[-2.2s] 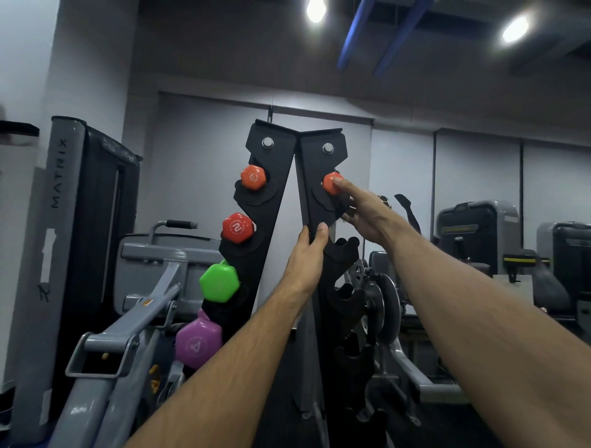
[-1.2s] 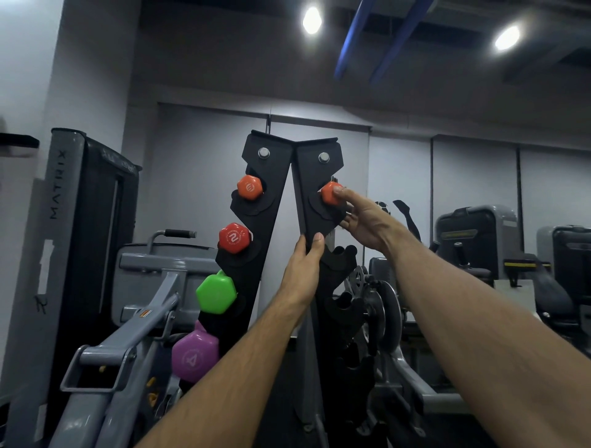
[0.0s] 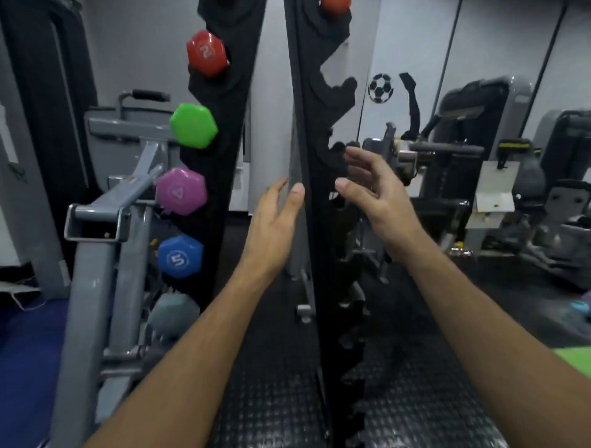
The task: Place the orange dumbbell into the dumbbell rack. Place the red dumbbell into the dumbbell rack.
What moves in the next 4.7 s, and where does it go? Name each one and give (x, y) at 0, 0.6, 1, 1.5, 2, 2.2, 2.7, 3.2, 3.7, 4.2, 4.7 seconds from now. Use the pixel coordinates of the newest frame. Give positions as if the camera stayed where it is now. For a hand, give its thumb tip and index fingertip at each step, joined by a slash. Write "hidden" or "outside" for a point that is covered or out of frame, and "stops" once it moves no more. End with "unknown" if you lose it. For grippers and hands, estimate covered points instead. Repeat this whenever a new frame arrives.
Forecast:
red dumbbell: hidden outside outside outside outside outside outside (326, 348) (411, 95) (364, 54) (341, 73)
left hand: (299, 183)/(288, 172) outside outside outside outside outside (272, 425)/(275, 425) (313, 323)/(311, 326) (312, 73)/(295, 80) (307, 51)/(307, 71) (305, 59)/(316, 77)
right hand: (336, 183)/(345, 153) outside outside outside outside outside outside/(306, 438) (328, 372)/(324, 358) (398, 132)/(412, 111) (349, 62)/(368, 51) (329, 80)/(337, 69)

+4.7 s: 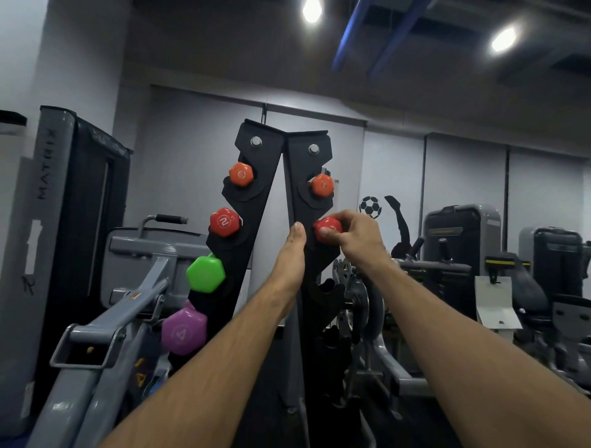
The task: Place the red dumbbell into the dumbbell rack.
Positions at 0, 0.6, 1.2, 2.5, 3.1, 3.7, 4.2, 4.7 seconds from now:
left hand: (298, 222)/(308, 228) (299, 224)/(301, 227) (301, 248)/(295, 243) outside outside outside outside outside
right hand: (318, 232)/(325, 223) (317, 232)/(325, 219) (321, 263)/(343, 231) outside outside outside unknown

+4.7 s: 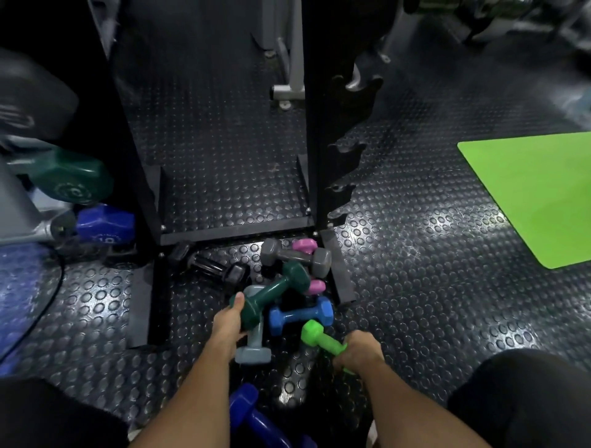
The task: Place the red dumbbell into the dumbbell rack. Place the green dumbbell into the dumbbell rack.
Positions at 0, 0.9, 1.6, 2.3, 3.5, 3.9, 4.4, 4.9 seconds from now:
bright green dumbbell: (329, 344) (340, 217) hidden hidden hidden hidden hidden hidden
left hand: (243, 296)/(248, 311) (281, 190)/(280, 191) unknown
right hand: (335, 364)/(345, 352) (354, 234)/(379, 225) unknown

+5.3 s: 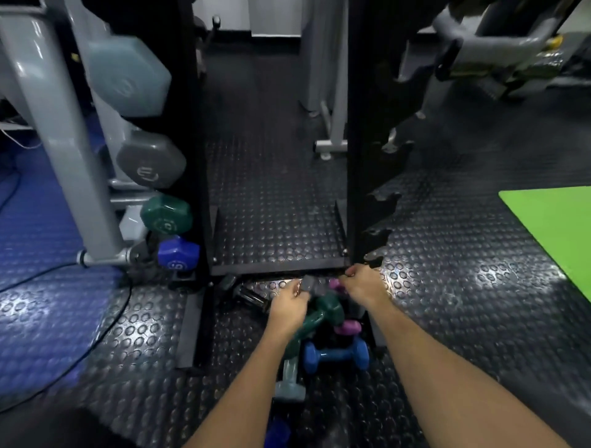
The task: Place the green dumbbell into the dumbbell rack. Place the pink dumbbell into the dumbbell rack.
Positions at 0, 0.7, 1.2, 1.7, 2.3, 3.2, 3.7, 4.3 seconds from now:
pink dumbbell: (344, 312) (344, 312) (338, 302) (360, 305) (342, 274) (465, 136) hidden outside
dark gray dumbbell: (330, 295) (326, 292) (333, 293) (343, 312) stops
left hand: (307, 293)/(305, 282) (316, 292)/(307, 286) (316, 279)/(307, 274) (313, 289)/(316, 288) (327, 279)/(330, 293) (354, 134)/(359, 133) outside outside
right hand: (341, 280)/(344, 281) (325, 288)/(335, 291) (335, 289)/(345, 290) (354, 306)/(360, 297) (347, 287)/(362, 269) (425, 230)/(428, 174) outside outside

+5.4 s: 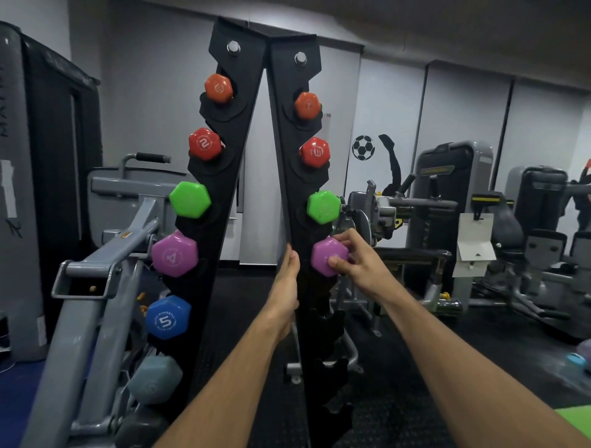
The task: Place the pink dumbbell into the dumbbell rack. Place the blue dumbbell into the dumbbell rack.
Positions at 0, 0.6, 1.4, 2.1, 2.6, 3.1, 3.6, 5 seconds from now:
left hand: (297, 246)/(295, 240) (293, 248)/(289, 239) (279, 307)/(283, 301) outside outside outside outside outside
right hand: (325, 260)/(331, 245) (326, 261)/(331, 246) (329, 303)/(359, 263) outside outside outside outside outside

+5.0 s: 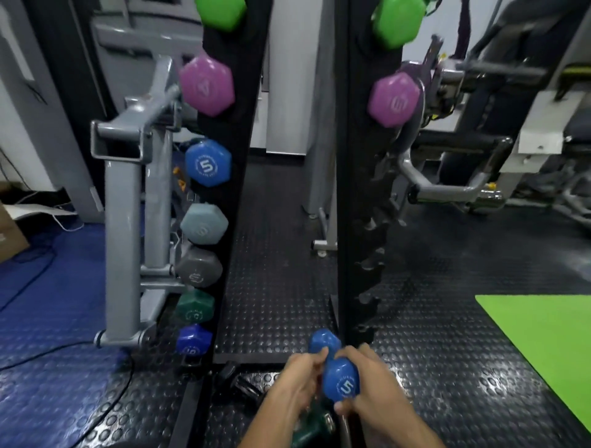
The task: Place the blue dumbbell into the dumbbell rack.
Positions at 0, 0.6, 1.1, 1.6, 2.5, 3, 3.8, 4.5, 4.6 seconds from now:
blue dumbbell: (333, 365) (422, 255) (422, 163) (395, 160) (380, 165) (386, 157) hidden hidden hidden
dark green dumbbell: (312, 429) (312, 429) (312, 429) (312, 429) (312, 429) (312, 429) (312, 429) (293, 431) (299, 419)
left hand: (329, 356)/(336, 363) (385, 231)/(394, 240) (348, 129)/(360, 140) (343, 143)/(363, 138) (361, 146)/(349, 141) (320, 285)/(317, 282) (261, 440)/outside outside outside
right hand: (336, 413)/(332, 364) (411, 307)/(427, 269) (415, 196)/(433, 164) (390, 174)/(399, 144) (379, 174)/(388, 147) (368, 284)/(380, 272) (274, 414)/(283, 416) (280, 442)/(291, 427) (285, 422)/(298, 412)

